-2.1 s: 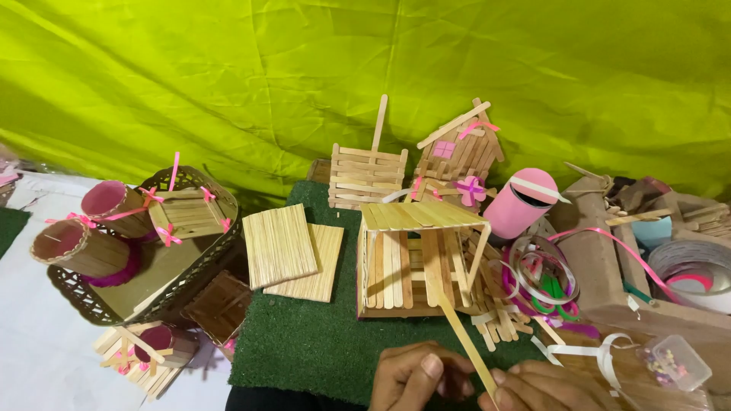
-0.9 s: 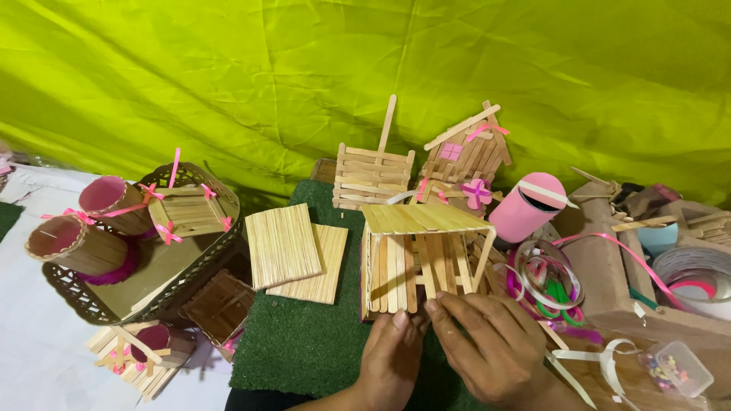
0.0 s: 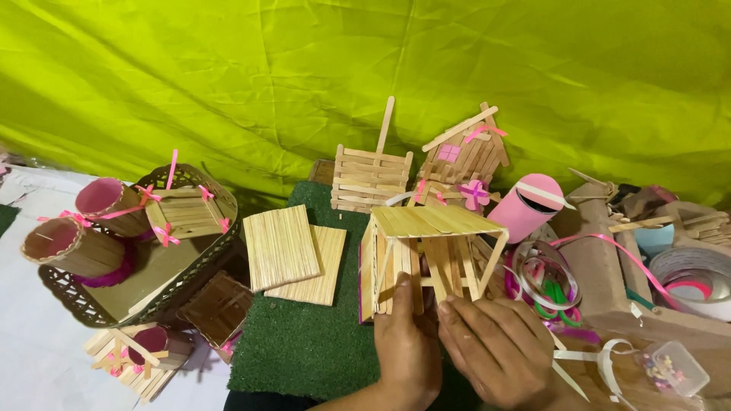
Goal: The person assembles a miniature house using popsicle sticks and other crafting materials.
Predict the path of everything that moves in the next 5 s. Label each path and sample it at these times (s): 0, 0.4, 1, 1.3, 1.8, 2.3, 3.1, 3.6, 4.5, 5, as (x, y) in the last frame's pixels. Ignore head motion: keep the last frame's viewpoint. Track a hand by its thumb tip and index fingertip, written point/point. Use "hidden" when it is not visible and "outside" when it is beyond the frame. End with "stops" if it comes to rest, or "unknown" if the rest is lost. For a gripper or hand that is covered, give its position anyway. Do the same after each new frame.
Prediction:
pale popsicle stick: (435, 272) (426, 271) (423, 271) stops
left hand: (405, 274)/(426, 268) (405, 285)/(415, 268) (403, 282)/(423, 285) (402, 283)/(423, 284) (399, 284)/(418, 280) (397, 281)/(422, 286) (398, 283)/(415, 273) (398, 282)/(409, 268) (398, 284)/(412, 270) (398, 283)/(419, 275)
right hand: (438, 313)/(442, 303) (431, 319)/(429, 304) (437, 328)/(425, 303) (438, 328)/(425, 303) (441, 338)/(424, 307) (444, 341)/(424, 308) (450, 341)/(424, 309) (454, 339)/(424, 312) (451, 337)/(424, 312) (444, 330)/(422, 311)

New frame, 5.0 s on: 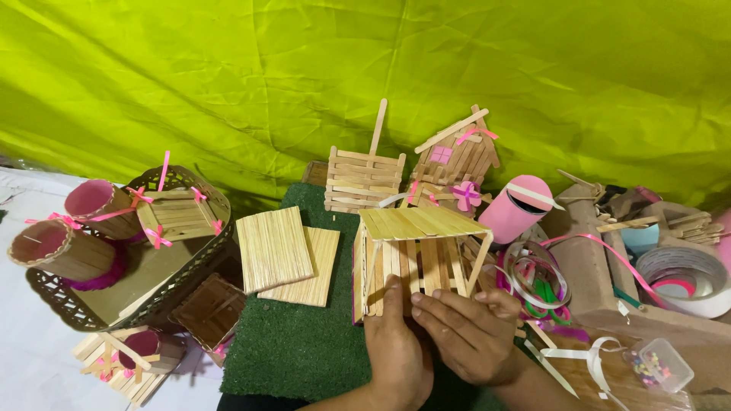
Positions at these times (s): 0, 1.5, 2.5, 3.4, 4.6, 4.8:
left hand: (393, 284)/(414, 276) (391, 299)/(400, 264) (362, 301)/(393, 261) (350, 298)/(381, 251) (345, 296)/(379, 249) (344, 296)/(379, 250)
right hand: (439, 329)/(417, 311) (388, 273)/(413, 281) (390, 291)/(397, 279) (395, 297)/(386, 253) (382, 304)/(383, 250) (382, 304)/(383, 249)

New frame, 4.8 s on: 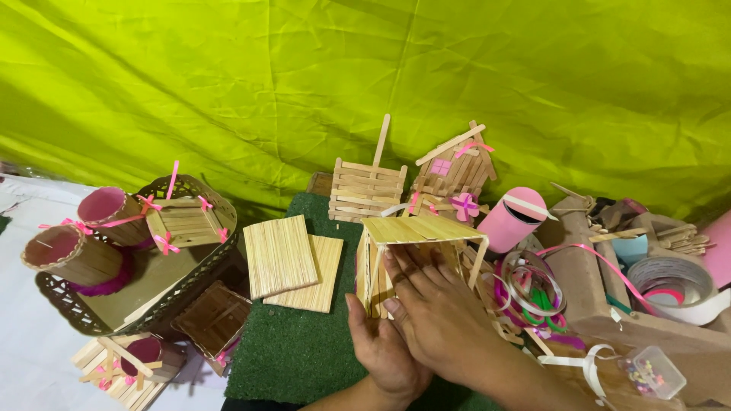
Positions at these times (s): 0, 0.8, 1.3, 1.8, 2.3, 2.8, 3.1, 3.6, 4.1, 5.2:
open-sided popsicle stick house frame: (419, 266) (427, 261) (428, 261) (428, 265) (430, 264) (428, 264) (426, 263) (424, 262) (412, 254) (415, 252)
pale popsicle stick: hidden hidden (422, 272) (440, 273) (444, 271) (446, 270) (465, 275) (561, 257) hidden hidden
left hand: (350, 297)/(383, 254) (368, 302)/(409, 260) (415, 288)/(426, 306) (423, 285)/(406, 264) (429, 283)/(415, 266) (429, 283)/(416, 263) (428, 283)/(416, 263) (427, 286)/(403, 266) (420, 288)/(424, 285) (426, 289)/(398, 258)
right hand: (386, 306)/(387, 253) (416, 305)/(405, 275) (522, 304)/(529, 287) (450, 309)/(457, 299) (448, 304)/(455, 299) (452, 299)/(457, 300) (477, 291)/(484, 288) (612, 294)/(613, 291) (512, 308)/(509, 304) (478, 288)/(493, 284)

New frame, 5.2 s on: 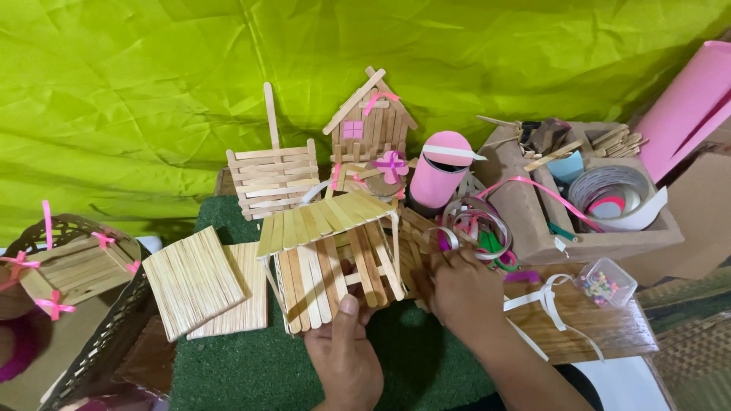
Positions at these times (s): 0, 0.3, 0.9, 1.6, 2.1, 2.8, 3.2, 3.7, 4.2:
left hand: (350, 301)/(319, 268) (350, 299)/(323, 268) (343, 306)/(323, 274) (343, 305)/(322, 272) (341, 306)/(316, 273) (341, 307)/(326, 273) (338, 309)/(313, 274) (341, 311)/(331, 308) (340, 310)/(329, 295)
right hand: (418, 267)/(434, 258) (422, 275)/(432, 267) (419, 237)/(417, 236) (449, 220)/(452, 201) (412, 250)/(406, 237) (441, 254)/(393, 222) (415, 256)/(400, 247) (424, 265)/(406, 245) (415, 261)/(413, 261)

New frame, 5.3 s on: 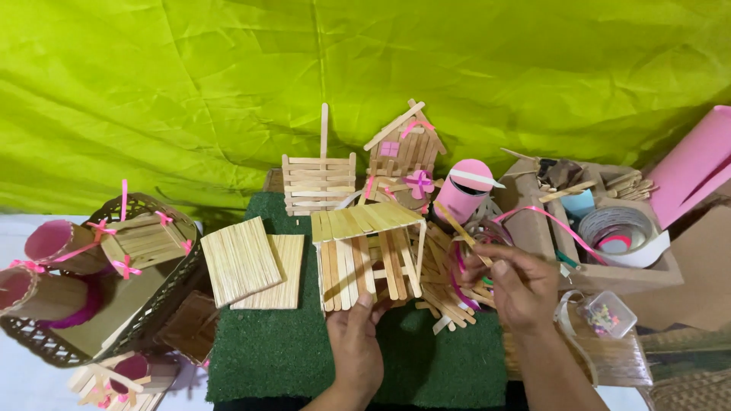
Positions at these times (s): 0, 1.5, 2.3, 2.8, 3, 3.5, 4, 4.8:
open-sided popsicle stick house frame: (368, 253) (403, 256) (409, 252) stops
yellowish popsicle stick: (463, 233) (422, 273) (420, 275) (416, 271) stops
left hand: (366, 296)/(361, 336) (387, 279)/(394, 277) (397, 277)/(423, 283) (394, 279)/(410, 274) (392, 277)/(404, 267) (395, 277)/(417, 294) (393, 278)/(394, 265) (395, 279)/(402, 270)
right hand: (493, 263)/(478, 251) (425, 325)/(420, 310) (429, 309)/(448, 314) (422, 303)/(441, 310) (420, 305)/(435, 308) (415, 302)/(417, 268) (414, 300)/(413, 266) (417, 294)/(415, 264)

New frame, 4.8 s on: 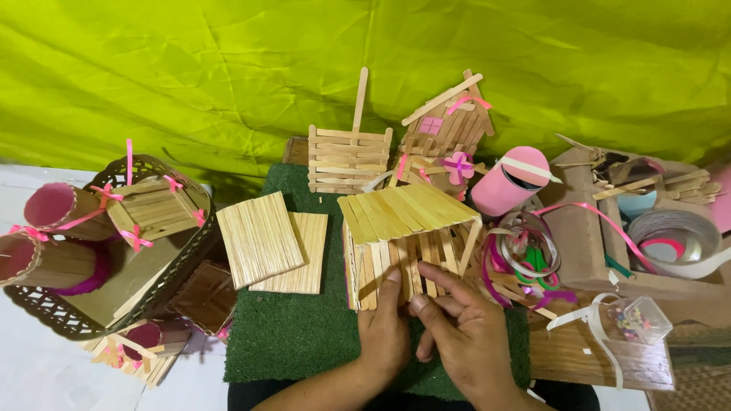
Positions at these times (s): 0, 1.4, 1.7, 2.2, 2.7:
left hand: (392, 277)/(401, 264) (412, 275)/(412, 265) (412, 276)/(404, 258) (411, 278)/(402, 254) (404, 281)/(391, 250)
right hand: (416, 301)/(416, 264) (419, 308)/(421, 267) (434, 309)/(436, 268) (429, 303)/(418, 271) (413, 283)/(412, 250)

